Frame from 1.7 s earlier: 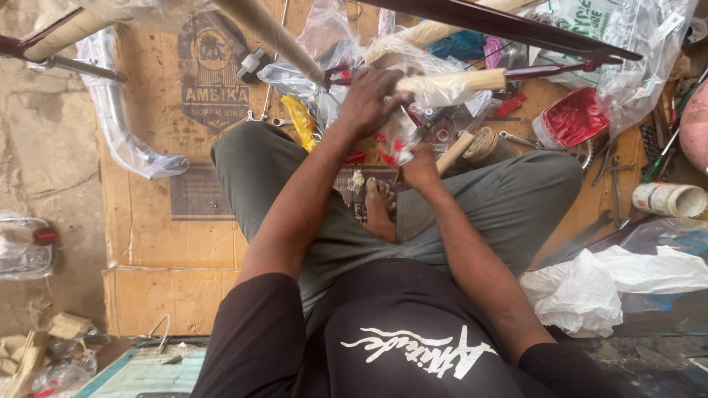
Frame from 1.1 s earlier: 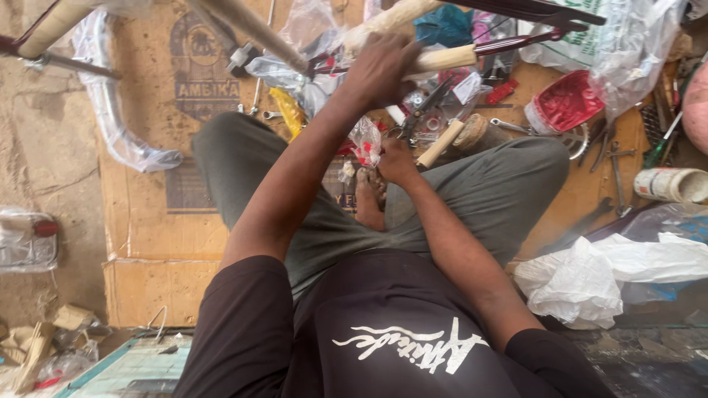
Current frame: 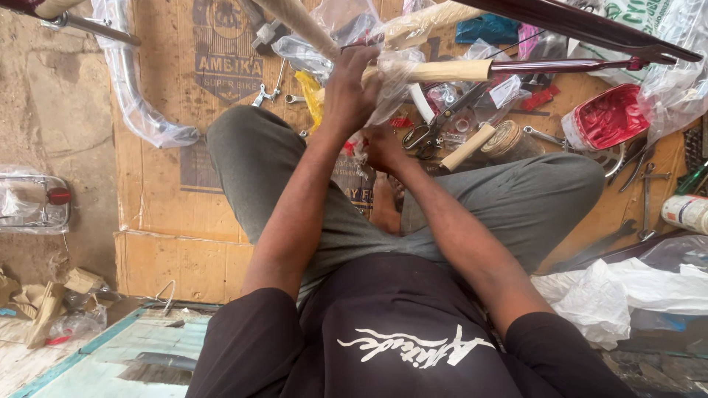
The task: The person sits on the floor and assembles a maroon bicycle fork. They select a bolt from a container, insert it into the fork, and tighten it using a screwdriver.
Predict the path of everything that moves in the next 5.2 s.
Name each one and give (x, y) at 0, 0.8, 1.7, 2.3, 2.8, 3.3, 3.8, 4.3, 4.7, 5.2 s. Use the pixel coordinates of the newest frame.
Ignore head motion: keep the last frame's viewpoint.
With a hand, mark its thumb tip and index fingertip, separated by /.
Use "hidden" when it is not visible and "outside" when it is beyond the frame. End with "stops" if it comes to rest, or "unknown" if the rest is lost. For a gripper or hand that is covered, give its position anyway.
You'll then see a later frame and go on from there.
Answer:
long brown paper tube wrapping: (437, 71) (465, 72) (37, 334) (44, 285) stops
clear plastic scrap with red tape: (356, 148) (411, 119) (57, 314) (41, 287) stops
long clear plastic sleeve: (389, 83) (413, 61) (388, 59) (388, 73) (390, 103) (375, 150) (384, 173) stops
left hand: (378, 73)/(377, 53) (394, 126)/(392, 120) (85, 299)/(37, 341) (348, 48)/(341, 39) (352, 45)/(351, 41) (356, 22)/(357, 20) (378, 48)/outside (394, 4)/(397, 13) (406, 12)/(402, 15) outside/(389, 5)
right hand: (364, 145)/(360, 140) (392, 120)/(389, 119) (389, 103)/(391, 88) (373, 122)/(370, 127) (397, 143)/(396, 155) (362, 198)/(360, 186) (419, 18)/(419, 9) (423, 5)/(438, 18) (421, 5)/(436, 17) (427, 9)/(427, 12)

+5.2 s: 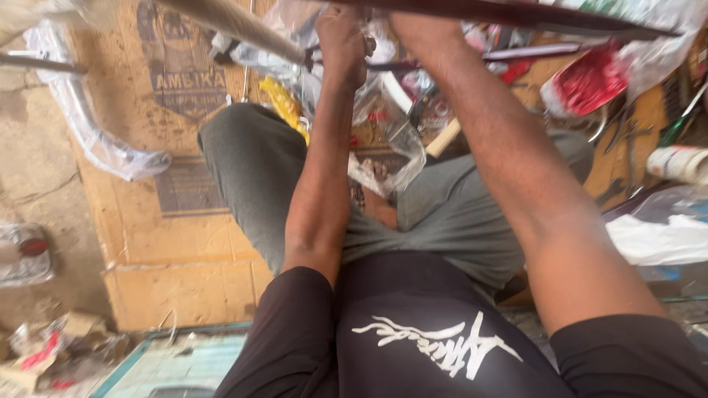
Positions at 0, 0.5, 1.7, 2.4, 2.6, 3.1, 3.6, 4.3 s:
long clear plastic sleeve: (387, 171) (387, 171) (27, 351) (95, 353) stops
plastic-wrapped maroon mudguard with white tip: (398, 94) hidden (398, 96) (397, 80) (395, 86) (390, 66) (402, 64) (432, 109)
left hand: outside/(357, 10) (293, 100)/(289, 88) outside (179, 215)/(157, 207) (223, 164)/(214, 160) (370, 119)/(372, 102) (365, 100)/(366, 86) (380, 56)/(384, 62)
right hand: (396, 9)/(396, 12) (369, 92)/(370, 78) (396, 68)/(401, 56) (391, 80)/(398, 66) (391, 76)/(397, 60) (401, 105)/(402, 73) (418, 109)/(430, 91) (509, 155)/(509, 138)

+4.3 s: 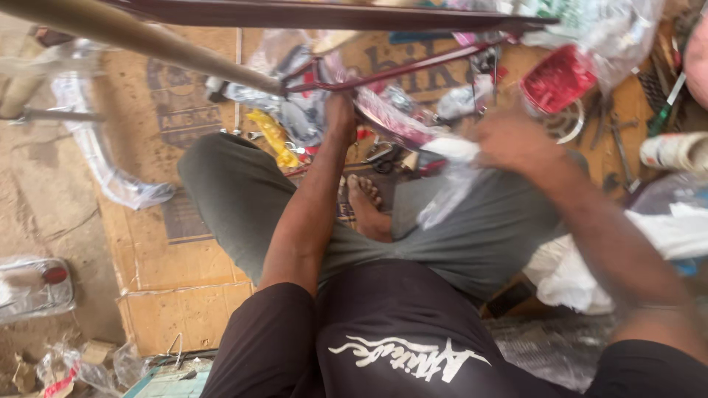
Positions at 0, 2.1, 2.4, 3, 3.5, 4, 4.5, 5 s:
plastic-wrapped maroon mudguard with white tip: (404, 124) hidden outside (418, 59) (370, 65) (381, 53) (322, 57) (319, 58)
left hand: (351, 81)/(357, 85) (315, 50)/(319, 47) (347, 8)/outside (311, 15)/outside (252, 17)/(244, 3) outside (266, 7)/outside outside

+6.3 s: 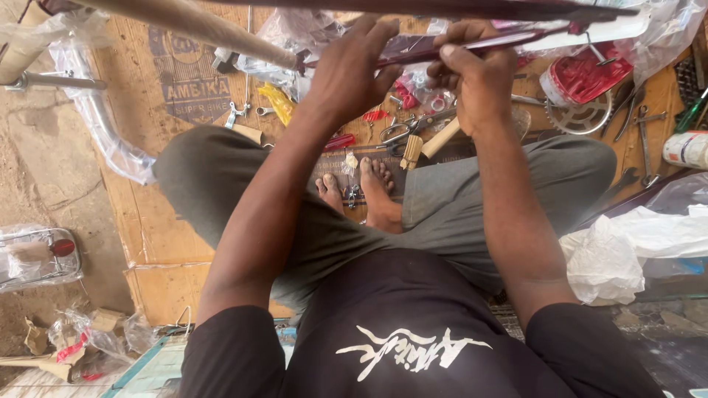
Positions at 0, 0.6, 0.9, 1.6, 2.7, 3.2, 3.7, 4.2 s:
plastic-wrapped maroon mudguard with white tip: (442, 44) (466, 45) (469, 33) (478, 2) stops
small corrugated cardboard piece: (412, 153) (412, 153) (412, 153) (412, 153) (412, 153) (390, 153) (401, 150) (401, 150)
metal scissors: (404, 133) (404, 133) (404, 133) (392, 115) (374, 152) stops
left hand: (396, 69)/(390, 34) (399, 49)/(395, 32) unknown
right hand: (447, 53)/(453, 38) (432, 104)/(431, 103) (428, 134)/(426, 115) (435, 122)/(433, 104) (443, 115)/(438, 110) (412, 130)/(407, 124) (446, 101)/(438, 91) (435, 129)/(428, 124)

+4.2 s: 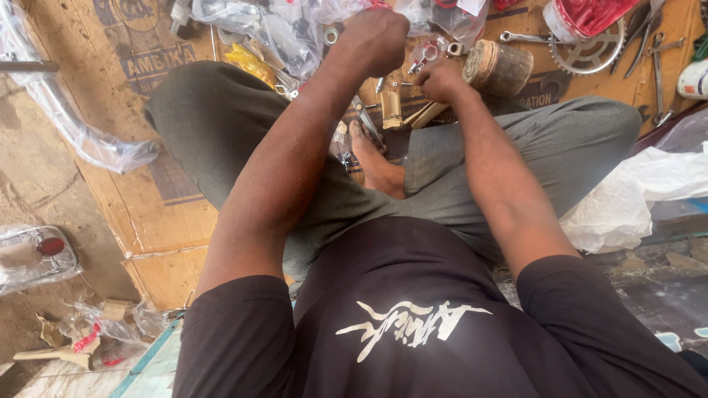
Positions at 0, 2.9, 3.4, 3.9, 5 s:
left hand: (388, 41)/(391, 40) outside outside outside outside

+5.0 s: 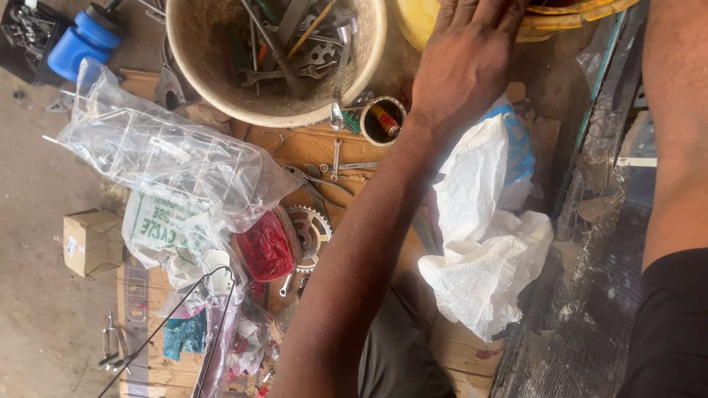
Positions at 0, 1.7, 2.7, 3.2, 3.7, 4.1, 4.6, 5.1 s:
clear plastic container of bolts: hidden (554, 136) outside outside outside outside outside outside
left hand: (501, 36)/outside (394, 226)/(402, 170) outside outside outside outside outside outside
right hand: (649, 41)/(665, 24) outside outside outside outside outside outside outside

